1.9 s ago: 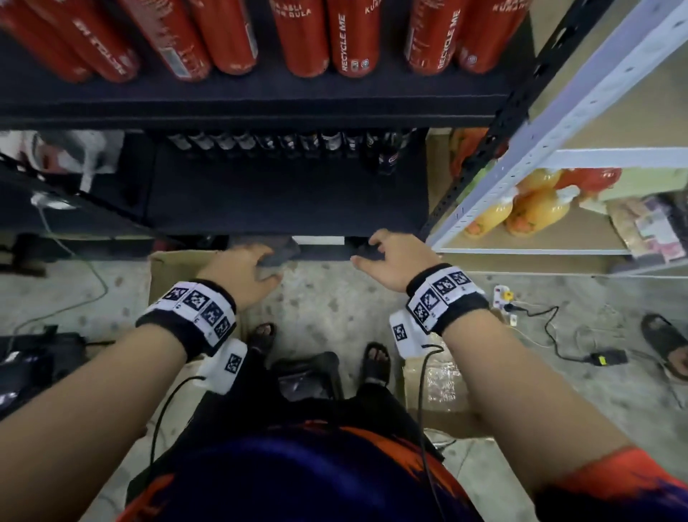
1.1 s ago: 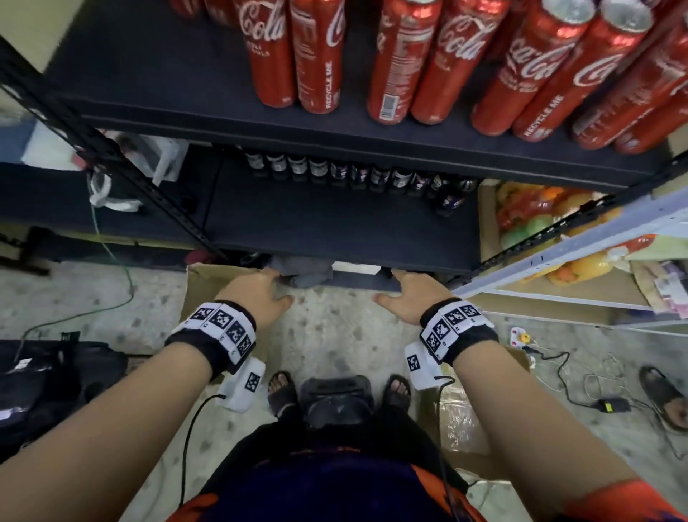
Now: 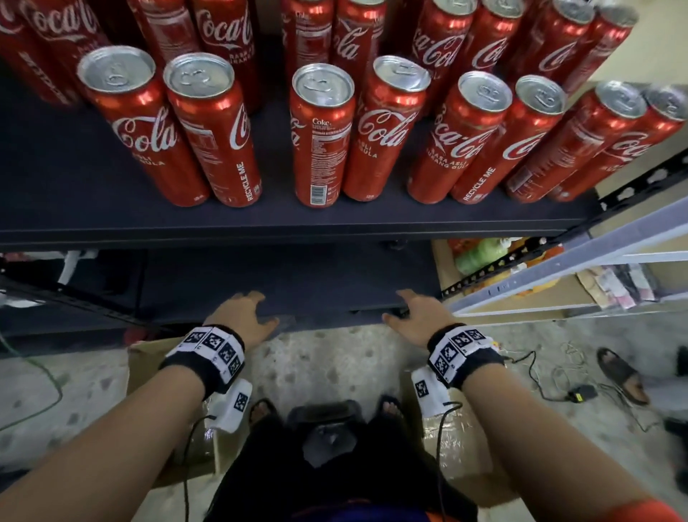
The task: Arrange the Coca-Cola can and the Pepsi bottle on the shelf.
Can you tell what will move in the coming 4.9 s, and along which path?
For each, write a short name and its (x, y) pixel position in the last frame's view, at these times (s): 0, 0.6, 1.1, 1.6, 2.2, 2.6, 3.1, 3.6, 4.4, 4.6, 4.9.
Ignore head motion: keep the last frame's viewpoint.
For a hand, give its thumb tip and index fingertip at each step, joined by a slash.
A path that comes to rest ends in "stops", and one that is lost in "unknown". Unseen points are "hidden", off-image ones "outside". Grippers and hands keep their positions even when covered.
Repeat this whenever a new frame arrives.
left hand: (277, 318)/(264, 301) (309, 295)/(292, 268) (322, 296)/(308, 275) (326, 302)/(308, 277) (328, 305)/(308, 279) (327, 302)/(308, 280) (326, 301)/(307, 278) (326, 301)/(307, 280) (387, 240)/(381, 218) (399, 225)/(405, 198) (397, 216)/(405, 191)
right hand: (385, 313)/(400, 288) (389, 297)/(398, 271) (374, 299)/(380, 275) (373, 298)/(378, 276) (372, 301)/(377, 279) (372, 301)/(378, 277) (369, 300)/(375, 277) (371, 299)/(377, 277) (406, 242)/(433, 224) (401, 234)/(428, 214) (401, 232)/(423, 216)

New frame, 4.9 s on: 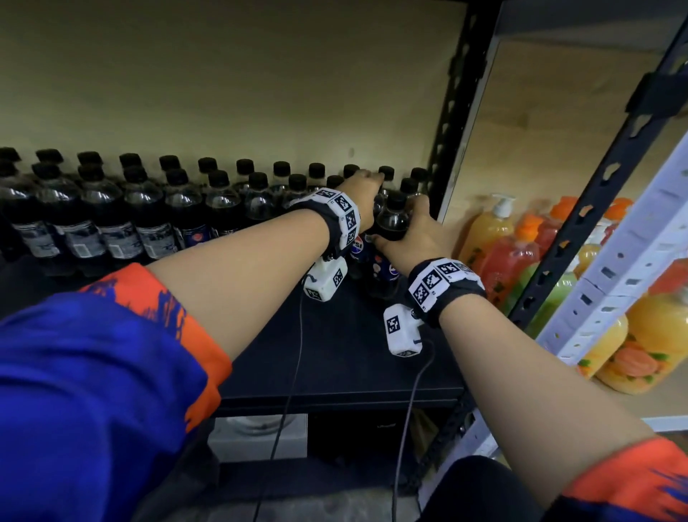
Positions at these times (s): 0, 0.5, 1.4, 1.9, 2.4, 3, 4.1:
Pepsi bottle: (389, 242) (399, 250) (432, 296) (435, 303) (432, 304) (436, 311) (436, 311)
Pepsi bottle: (362, 235) (367, 245) (374, 299) (387, 306) (387, 305) (387, 311) (387, 311)
Pepsi bottle: (409, 189) (409, 189) (409, 189) (409, 189) (409, 189) (409, 189) (397, 232)
left hand: (366, 214)/(375, 180) (380, 243)/(381, 204) (391, 301)/(391, 255) (408, 310)/(403, 259) (412, 309)/(398, 254) (373, 229)/(366, 181) (344, 208)/(334, 192)
right hand: (375, 235)/(407, 206) (383, 250)/(407, 226) (413, 282)/(437, 245) (423, 290)/(434, 260) (427, 288)/(440, 276) (412, 148)/(421, 127) (394, 206)/(414, 198)

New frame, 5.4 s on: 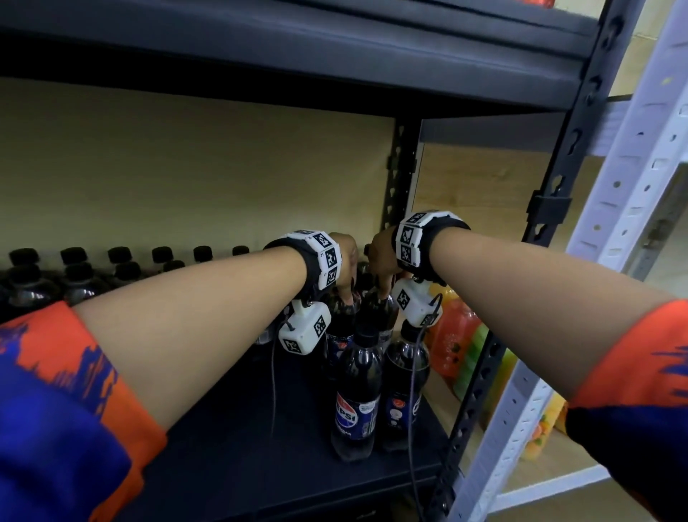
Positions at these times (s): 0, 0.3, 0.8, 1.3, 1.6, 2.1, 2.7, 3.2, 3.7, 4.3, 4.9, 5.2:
Pepsi bottle: (340, 334) (339, 334) (338, 333) (334, 335) (335, 344) (332, 337) (295, 346) stops
Pepsi bottle: (221, 333) (221, 333) (221, 333) (221, 333) (221, 333) (221, 333) (221, 333) (207, 339) (207, 340) (210, 332) (180, 345) (167, 359)
Pepsi bottle: (259, 325) (259, 325) (259, 325) (259, 325) (259, 325) (259, 325) (259, 325) (247, 327) (249, 316) (254, 314) (251, 329) (245, 336)
left hand: (355, 304)/(346, 284) (357, 305)/(348, 287) (352, 303)/(344, 285) (357, 312)/(343, 277) (358, 320)/(337, 285) (350, 312)/(337, 282) (270, 280)/(263, 253) (230, 306)/(213, 277) (230, 310)/(208, 268) (231, 337)/(212, 281) (216, 328)/(187, 297) (206, 338)/(184, 299)
right hand: (374, 295)/(392, 277) (375, 297)/(383, 279) (373, 288)/(381, 270) (368, 291)/(381, 273) (366, 291)/(382, 276) (363, 288)/(381, 274) (297, 259)/(319, 250) (248, 286)/(259, 288) (241, 303)/(271, 268) (238, 314)/(274, 280) (238, 319)/(256, 307) (227, 330)/(264, 287)

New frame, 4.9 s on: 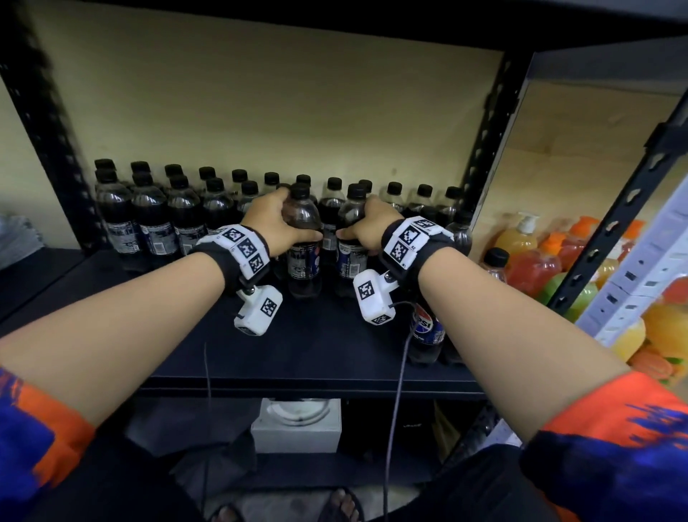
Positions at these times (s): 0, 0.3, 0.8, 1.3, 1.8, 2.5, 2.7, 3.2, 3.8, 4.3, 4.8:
Pepsi bottle: (302, 242) (300, 246) (300, 276) (320, 300) (327, 297) (326, 299) stops
Pepsi bottle: (351, 241) (349, 244) (352, 284) (363, 305) (369, 303) stops
Pepsi bottle: (248, 201) (248, 201) (248, 201) (248, 201) (248, 201) (248, 201) (248, 201) (248, 201) (248, 201) (214, 180) (220, 196)
Pepsi bottle: (271, 209) (271, 209) (271, 209) (271, 209) (271, 209) (271, 209) (271, 209) (271, 209) (271, 209) (256, 194) (253, 200)
left hand: (322, 238)/(300, 211) (322, 240)/(303, 209) (323, 271)/(304, 226) (340, 299)/(328, 251) (345, 299)/(331, 243) (341, 298)/(340, 254) (340, 298)/(340, 256) (345, 300)/(338, 252) (250, 201)/(254, 159) (257, 206)/(260, 178) (252, 228)/(245, 210)
right hand: (340, 233)/(354, 225) (336, 237)/(363, 209) (337, 275)/(360, 245) (347, 299)/(370, 271) (354, 301)/(373, 243) (368, 299)/(366, 248) (370, 296)/(366, 249) (370, 297)/(365, 248) (303, 176)/(316, 159) (274, 198)/(291, 186) (279, 226)/(283, 212)

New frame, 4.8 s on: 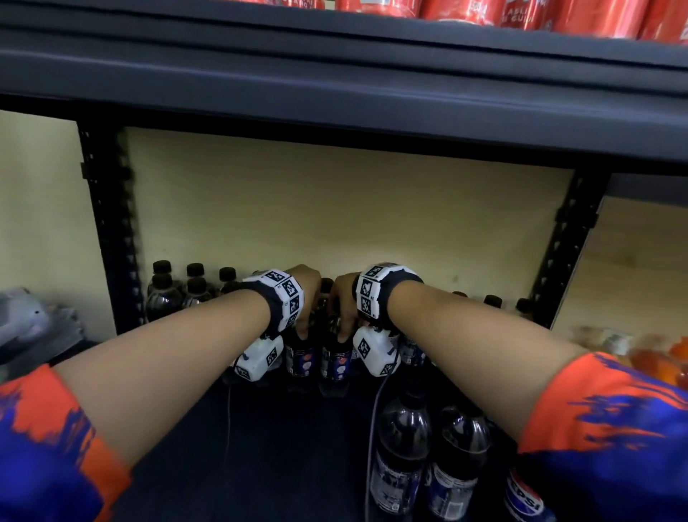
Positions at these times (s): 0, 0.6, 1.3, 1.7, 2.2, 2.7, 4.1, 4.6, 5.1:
Pepsi bottle: (300, 350) (311, 352) (383, 369) (396, 367) (395, 369) (395, 372) hidden hidden hidden
Pepsi bottle: (335, 352) (348, 358) (428, 370) (437, 377) (438, 377) (438, 379) hidden hidden hidden
Pepsi bottle: (234, 331) (234, 331) (234, 331) (234, 331) (234, 331) (234, 331) (234, 331) (234, 339) (232, 346)
left hand: (303, 340)/(296, 319) (322, 340)/(319, 315) (389, 351)/(387, 326) (406, 362)/(399, 337) (410, 367)/(397, 339) (410, 368)/(400, 331) (241, 303)/(233, 260) (241, 323)/(244, 293) (235, 331)/(241, 305)
right hand: (336, 344)/(338, 323) (339, 350)/(344, 330) (420, 350)/(422, 333) (421, 367)/(421, 345) (432, 369)/(425, 346) (431, 371)/(423, 347) (270, 301)/(298, 286) (258, 324)/(268, 301) (259, 327)/(259, 299)

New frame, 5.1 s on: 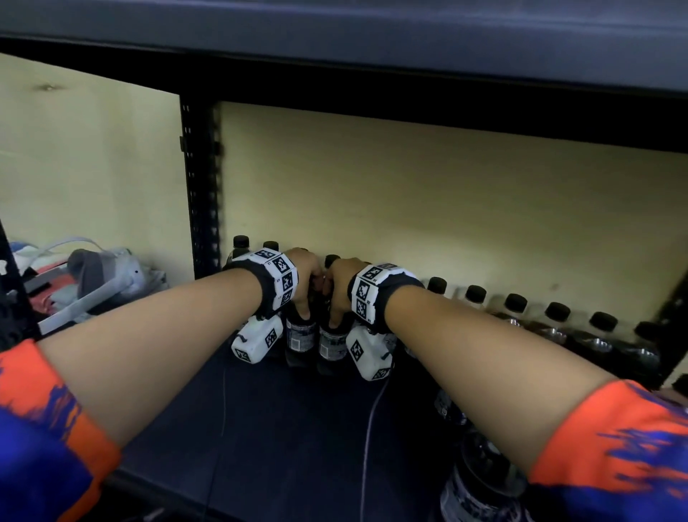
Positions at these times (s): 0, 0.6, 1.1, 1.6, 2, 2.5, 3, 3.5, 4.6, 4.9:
Pepsi bottle: (301, 328) (294, 334) (312, 356) (327, 410) (329, 440) (327, 441) (326, 439) (334, 421) stops
Pepsi bottle: (333, 336) (343, 337) (379, 350) (396, 425) (382, 461) (379, 465) (380, 462) (391, 430) stops
Pepsi bottle: (242, 273) (242, 273) (242, 273) (242, 273) (242, 273) (242, 273) (242, 273) (242, 273) (235, 303) (235, 307)
Pepsi bottle: (273, 275) (273, 275) (273, 275) (273, 275) (273, 275) (273, 275) (273, 275) (273, 275) (270, 303) (267, 314)
left hand: (306, 315)/(312, 288) (302, 318)/(310, 293) (321, 343)/(336, 304) (340, 407)/(350, 354) (347, 436)/(357, 379) (347, 439)/(351, 384) (349, 439)/(348, 380) (312, 402)/(332, 345) (243, 293)/(248, 265) (240, 298)/(246, 275)
right hand: (330, 314)/(331, 284) (339, 322)/(343, 289) (381, 336)/(378, 296) (394, 411)/(393, 358) (380, 451)/(384, 394) (377, 453)/(385, 399) (377, 456)/(384, 401) (364, 366)/(380, 342) (257, 282)/(272, 266) (252, 303)/(264, 282)

